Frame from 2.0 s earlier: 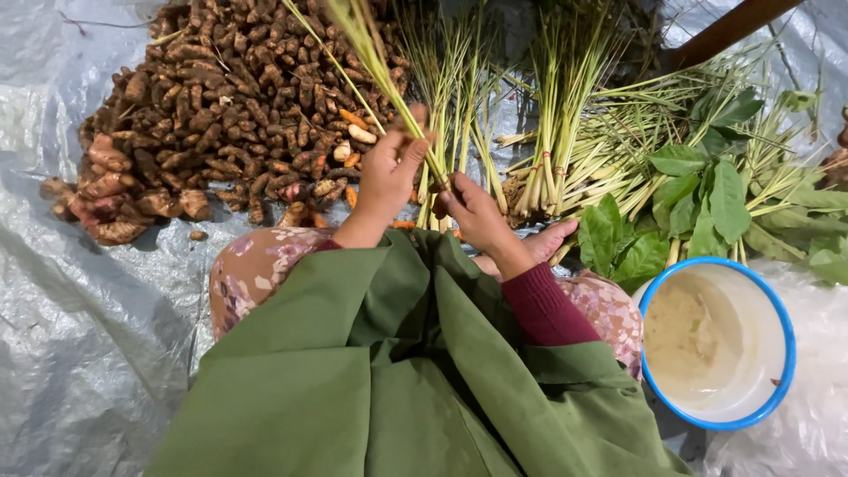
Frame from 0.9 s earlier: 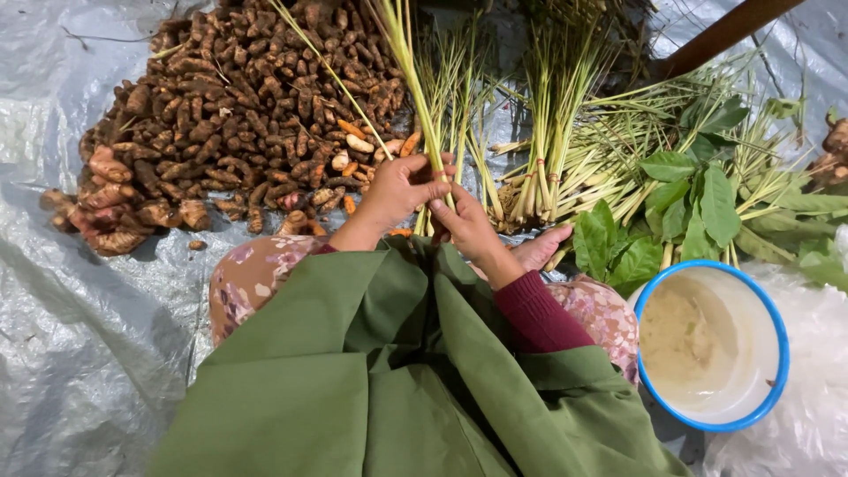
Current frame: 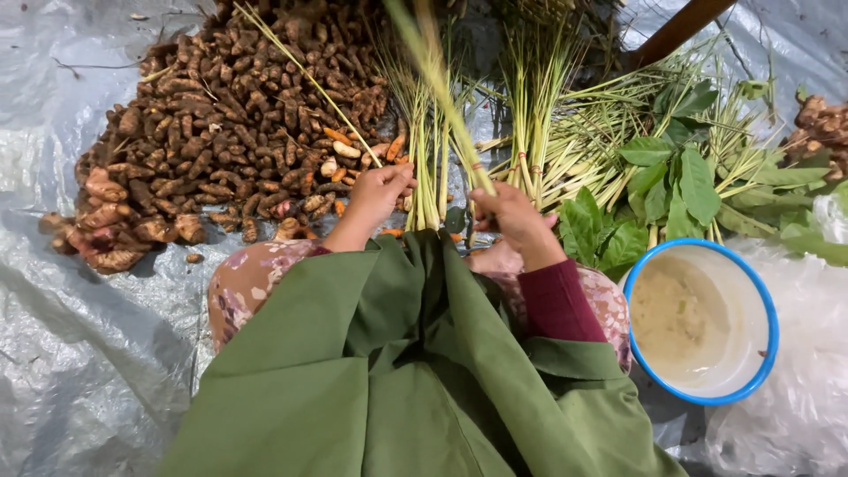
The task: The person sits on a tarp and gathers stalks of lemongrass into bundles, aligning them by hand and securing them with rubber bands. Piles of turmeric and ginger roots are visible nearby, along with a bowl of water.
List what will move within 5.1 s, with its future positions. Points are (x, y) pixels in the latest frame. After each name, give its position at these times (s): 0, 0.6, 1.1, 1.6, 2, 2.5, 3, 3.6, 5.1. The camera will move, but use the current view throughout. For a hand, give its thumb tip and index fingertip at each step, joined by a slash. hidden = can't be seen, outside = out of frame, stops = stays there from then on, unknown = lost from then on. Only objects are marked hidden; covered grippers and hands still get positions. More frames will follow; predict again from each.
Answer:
tied lemongrass bundle: (448, 106) (514, 123) (513, 134) stops
bunch of lemongrass stalks: (427, 146) (427, 146) (427, 146) (418, 143) (417, 130) (418, 145) (418, 145) (416, 146) (422, 128)
left hand: (410, 172)/(411, 168) (404, 182)/(405, 172) (455, 271)/(461, 267) (418, 212)/(408, 197) (422, 216)/(408, 190) (414, 214)/(396, 190) (407, 214)/(399, 197) (404, 211)/(393, 193) (421, 183)/(431, 182)
right hand: (475, 191)/(479, 197) (522, 175)/(533, 168) (432, 208)/(426, 186) (438, 199)/(447, 183) (428, 200)/(434, 192) (462, 190)/(472, 171) (441, 197)/(449, 197) (436, 204)/(447, 201) (438, 186)/(415, 214)

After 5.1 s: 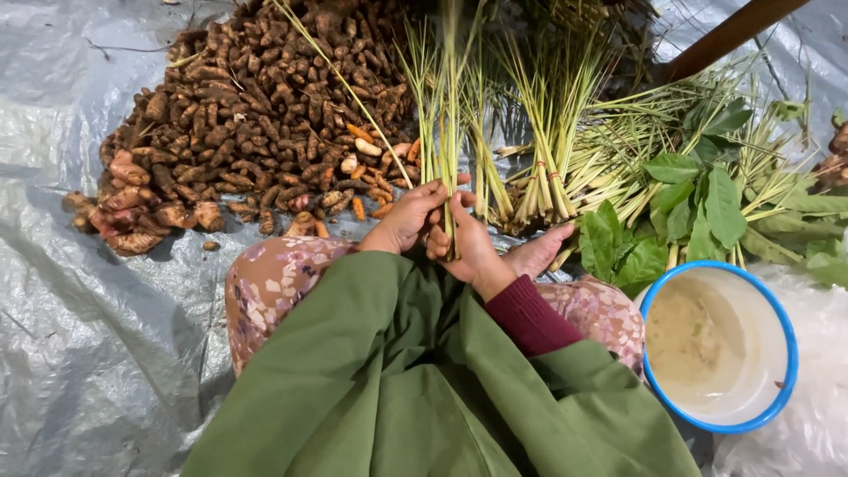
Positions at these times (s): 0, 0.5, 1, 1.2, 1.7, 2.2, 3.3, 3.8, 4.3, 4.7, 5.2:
bunch of lemongrass stalks: (448, 133) (391, 122) (372, 113) (392, 112) (370, 133) (376, 132) (374, 128) (359, 131) (360, 126) (369, 132) (401, 141)
left hand: (441, 187)/(450, 187) (435, 180)/(441, 171) (433, 179)/(433, 164) (438, 181)/(441, 158) (410, 162)/(408, 133) (436, 180)/(430, 173) (417, 177)/(413, 169) (400, 175)/(398, 166) (405, 170)/(405, 163) (406, 172)/(412, 166) (424, 183)/(419, 182)
right hand: (458, 192)/(434, 219) (495, 203)/(459, 206) (465, 197)/(456, 199) (461, 198)/(449, 207) (458, 196)/(442, 215) (508, 184)/(456, 183) (478, 190)/(467, 190) (456, 205)/(459, 206) (467, 212)/(486, 203) (463, 191)/(467, 195) (410, 234)/(420, 226)

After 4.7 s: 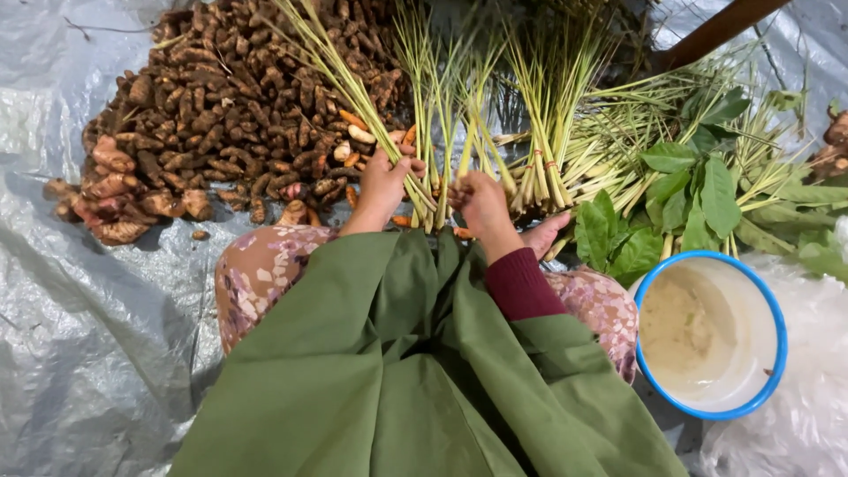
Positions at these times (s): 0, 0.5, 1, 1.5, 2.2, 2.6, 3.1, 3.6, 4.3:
bunch of lemongrass stalks: (367, 117) (400, 126) (430, 119) (490, 127) (321, 104) (334, 100) (356, 108) (304, 106) (353, 109)
left hand: (404, 159)/(411, 152) (422, 170)/(418, 169) (430, 191)/(425, 186) (432, 173)/(429, 165) (343, 127)/(359, 133) (367, 129)/(378, 130) (395, 153)/(383, 125) (334, 131)/(351, 131) (391, 137)/(385, 127)
right hand: (462, 179)/(467, 183) (408, 223)/(419, 214) (403, 231)/(428, 211) (462, 175)/(463, 186) (483, 162)/(471, 186) (448, 173)/(442, 161) (467, 167)/(462, 165) (469, 186)/(468, 189) (446, 166)/(425, 152)

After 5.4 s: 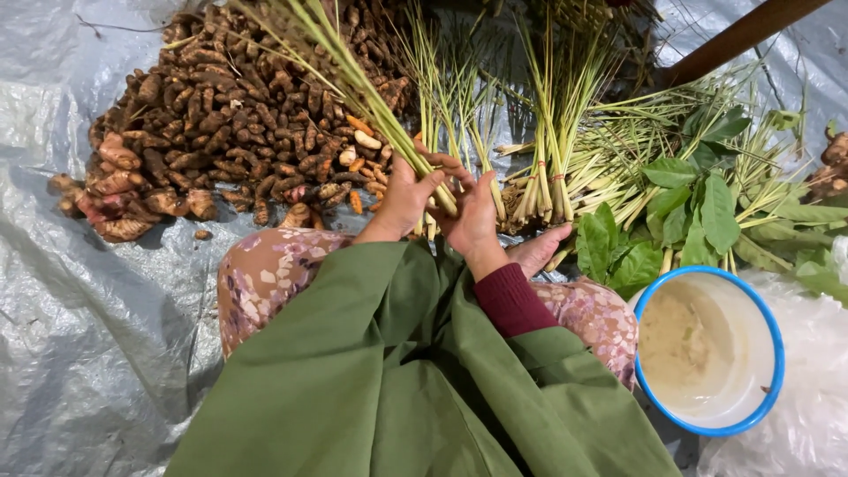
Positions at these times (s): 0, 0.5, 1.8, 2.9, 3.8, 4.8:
bunch of lemongrass stalks: (378, 113) (349, 109) (267, 113) (382, 109) (386, 111) (406, 114)
red rubber band: hidden hidden hidden (442, 182) (451, 182) (459, 176)
left hand: (441, 169)/(424, 150) (424, 162)/(405, 145) (341, 127)/(345, 130) (445, 189)/(445, 182) (444, 182)/(448, 177) (438, 190)/(437, 184)
right hand: (499, 168)/(448, 161) (428, 189)/(424, 178) (399, 195)/(401, 198) (450, 188)/(453, 180) (462, 181)/(470, 167) (483, 170)/(485, 151)

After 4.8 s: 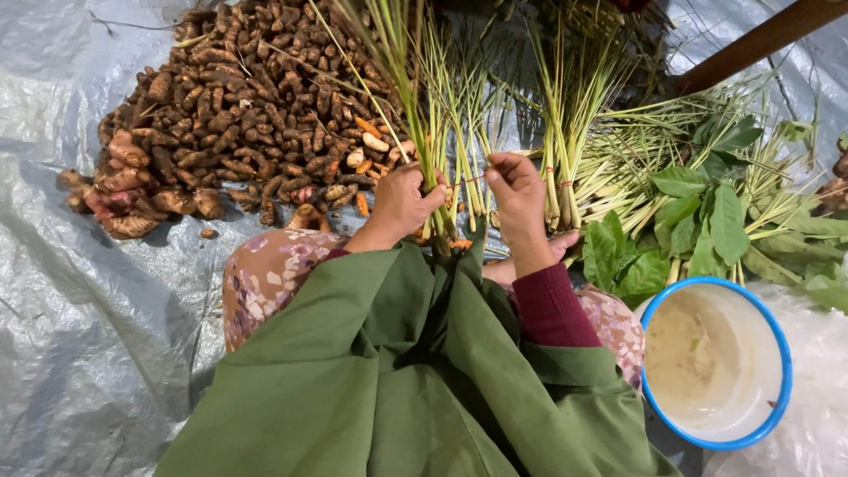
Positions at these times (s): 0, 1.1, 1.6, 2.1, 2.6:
bunch of lemongrass stalks: (413, 117) (386, 109) (387, 117) (345, 128) (344, 126)
left hand: (444, 193)/(443, 187) (443, 182)/(447, 177) (449, 186)/(452, 178) (433, 164)/(434, 159) (425, 153)/(422, 148)
right hand: (490, 175)/(493, 155) (476, 176)/(484, 175) (470, 175)/(472, 182) (507, 171)/(491, 175) (481, 174)/(479, 173)

